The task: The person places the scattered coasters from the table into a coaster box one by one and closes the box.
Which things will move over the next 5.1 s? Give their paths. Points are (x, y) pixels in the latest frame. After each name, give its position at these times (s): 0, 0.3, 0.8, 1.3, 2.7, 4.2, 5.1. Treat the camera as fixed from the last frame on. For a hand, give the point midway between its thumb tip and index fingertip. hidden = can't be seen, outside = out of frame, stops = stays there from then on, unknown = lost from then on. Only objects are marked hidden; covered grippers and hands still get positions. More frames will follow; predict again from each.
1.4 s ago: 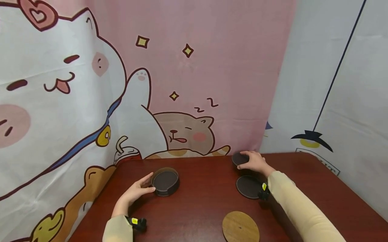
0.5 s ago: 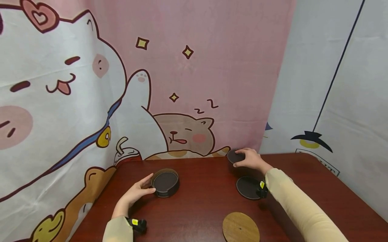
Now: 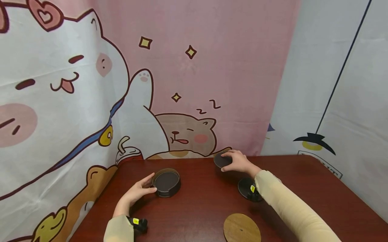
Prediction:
dark round coaster: (222, 160) (212, 160) (192, 165) (177, 169) (162, 179) (166, 180) (166, 180)
right hand: (225, 163) (214, 164) (195, 169) (180, 173) (167, 181) (252, 187) (252, 191)

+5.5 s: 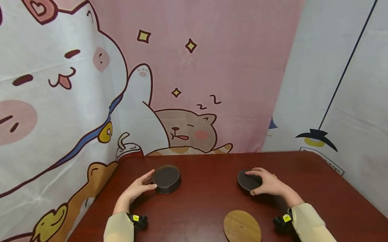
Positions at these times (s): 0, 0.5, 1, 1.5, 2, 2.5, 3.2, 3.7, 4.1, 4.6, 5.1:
dark round coaster: (250, 180) (248, 165) (245, 161) (232, 164) (212, 170) (190, 171) (169, 169) (163, 174) stops
right hand: (252, 183) (250, 169) (247, 164) (234, 168) (215, 175) (193, 175) (172, 172) (167, 176) (166, 177) (178, 175) (215, 200)

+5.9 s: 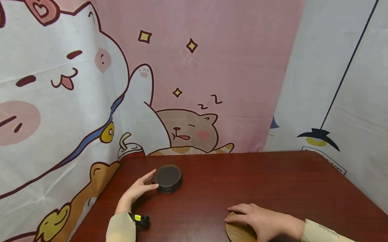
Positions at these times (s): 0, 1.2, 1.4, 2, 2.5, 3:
round wooden lid: (243, 227) (213, 202) (204, 198) (178, 179) (164, 171) (161, 174)
right hand: (241, 235) (217, 206) (208, 202) (183, 183) (169, 174) (166, 176)

